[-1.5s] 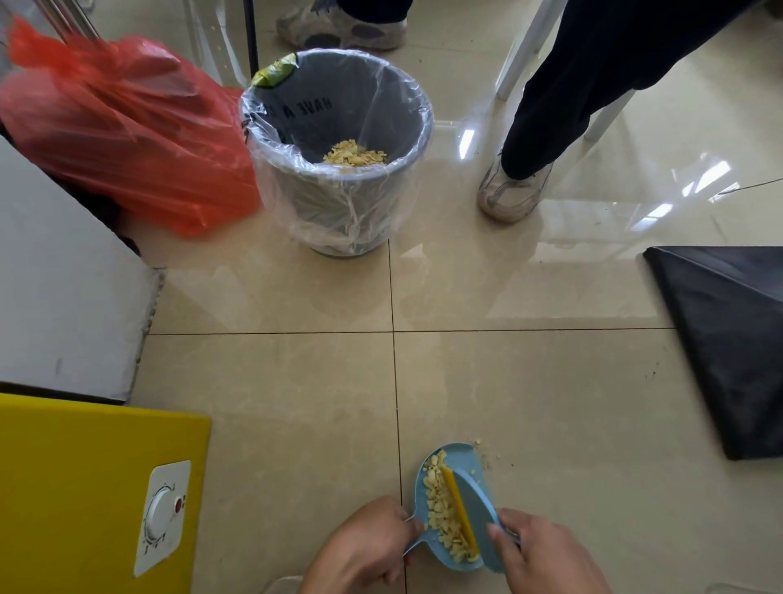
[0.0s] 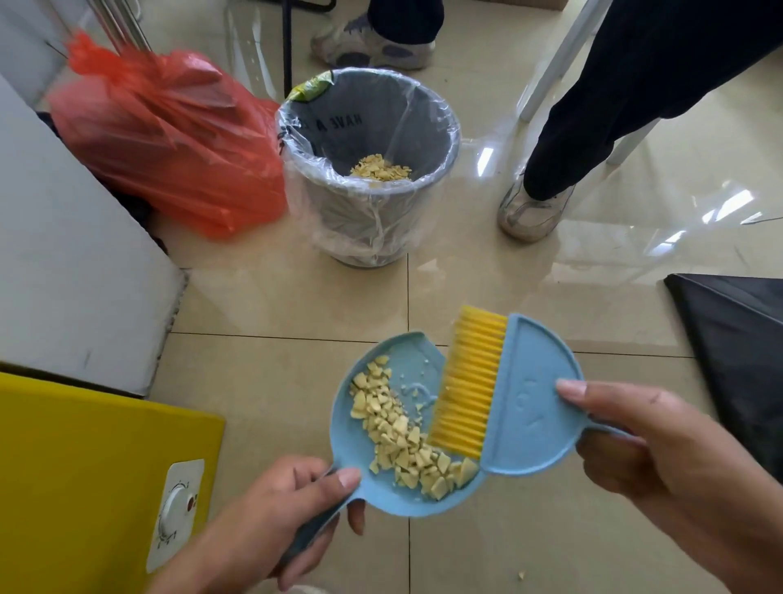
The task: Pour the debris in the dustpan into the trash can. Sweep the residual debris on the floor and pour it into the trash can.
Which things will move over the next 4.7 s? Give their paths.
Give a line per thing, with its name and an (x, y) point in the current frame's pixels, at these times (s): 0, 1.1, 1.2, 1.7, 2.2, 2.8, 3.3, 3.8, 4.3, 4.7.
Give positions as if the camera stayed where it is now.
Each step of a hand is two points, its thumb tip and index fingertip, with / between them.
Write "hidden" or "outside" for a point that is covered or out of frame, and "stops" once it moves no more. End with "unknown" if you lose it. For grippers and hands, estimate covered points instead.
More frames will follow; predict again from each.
light blue dustpan: (401, 425) (368, 77) (350, 65) (327, 126) (342, 132) (412, 268) (386, 392) (381, 384) (388, 401) (389, 406)
blue hand brush with yellow bristles: (509, 392) (411, 142) (409, 140) (423, 64) (414, 92) (532, 253) (567, 401) (526, 478) (467, 509) outside
left hand: (363, 466)/(358, 528) (332, 114)/(315, 112) (322, 110)/(330, 136) (320, 181)/(345, 188) (340, 180)/(360, 187) (389, 334)/(409, 355) (363, 441)/(375, 464) (351, 434)/(366, 458) (357, 451)/(371, 477) (361, 456)/(376, 482)
right hand: (560, 405)/(612, 443) (439, 138)/(441, 150) (440, 138)/(436, 150) (446, 95)/(431, 105) (432, 132)/(428, 137) (566, 276)/(568, 290) (581, 424)/(567, 407) (578, 571)/(547, 508) outside/(473, 548) outside

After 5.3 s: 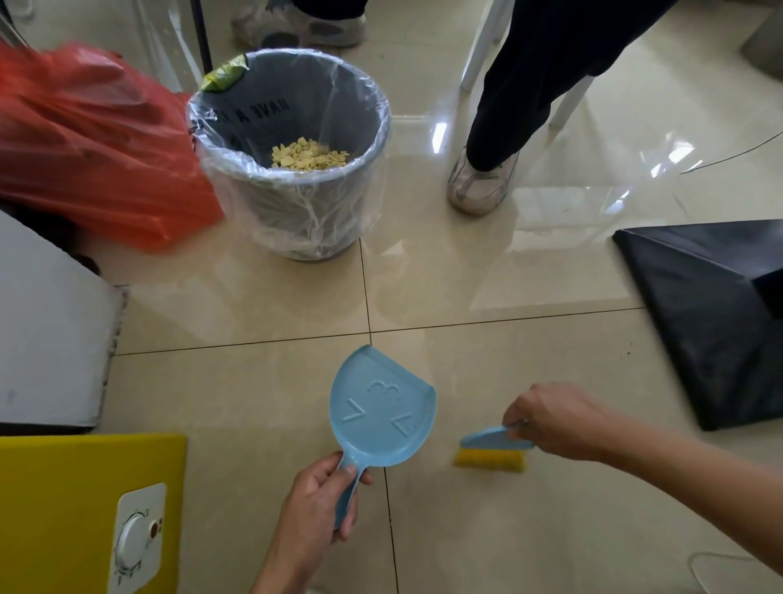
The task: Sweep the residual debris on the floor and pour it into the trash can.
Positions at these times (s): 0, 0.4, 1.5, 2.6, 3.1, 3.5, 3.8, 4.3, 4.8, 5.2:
light blue dustpan: (380, 409) (376, 410) (397, 478) (398, 496) (391, 496) (377, 505) (381, 504) (328, 498) (313, 475) (311, 487)
blue hand brush with yellow bristles: (494, 447) (522, 586) (576, 413) (425, 469) (473, 435) (409, 492) (428, 459) (405, 425) (445, 383) (384, 358)
left hand: (353, 465)/(368, 486) (347, 464)/(362, 486) (360, 506)/(364, 539) (359, 515)/(356, 543) (349, 520)/(348, 551) (344, 533)/(338, 564) (342, 531)/(335, 563) (296, 540)/(303, 550) (271, 526)/(287, 531) (280, 536)/(290, 537)
right hand: (509, 425)/(519, 427) (554, 578)/(545, 568) (599, 412)/(613, 431) (441, 489)/(453, 493) (484, 450)/(494, 460) (427, 503)/(437, 494) (443, 480)/(451, 483) (427, 418)/(421, 437) (473, 378)/(465, 387) (411, 353)/(416, 375)

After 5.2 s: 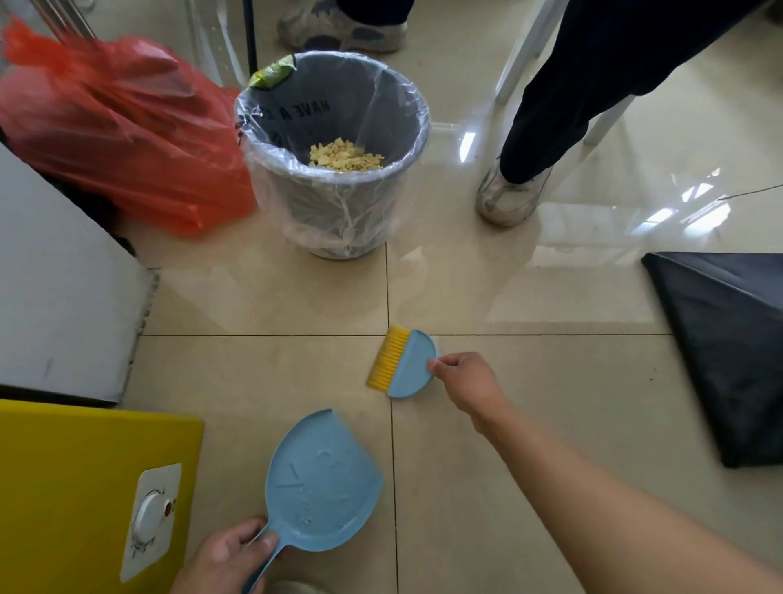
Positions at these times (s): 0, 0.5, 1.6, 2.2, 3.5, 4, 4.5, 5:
light blue dustpan: (322, 484) (382, 443) (403, 455) (389, 455) (371, 360) (289, 75) (310, 66) (237, 257)
blue hand brush with yellow bristles: (403, 363) (523, 377) (459, 401) (478, 400) (457, 289) (387, 88) (371, 131) (281, 228)
left hand: (289, 529)/(298, 531) (339, 472)/(351, 492) (355, 474)/(371, 492) (342, 477)/(352, 496) (340, 418)/(343, 453) (262, 138)/(267, 156) (275, 133)/(265, 120) (255, 324)/(268, 324)
right hand: (430, 359)/(433, 382) (554, 386)/(548, 391) (467, 416)/(471, 430) (487, 412)/(492, 429) (511, 307)/(498, 330) (419, 92)/(405, 100) (415, 131)/(398, 137) (333, 242)/(328, 271)

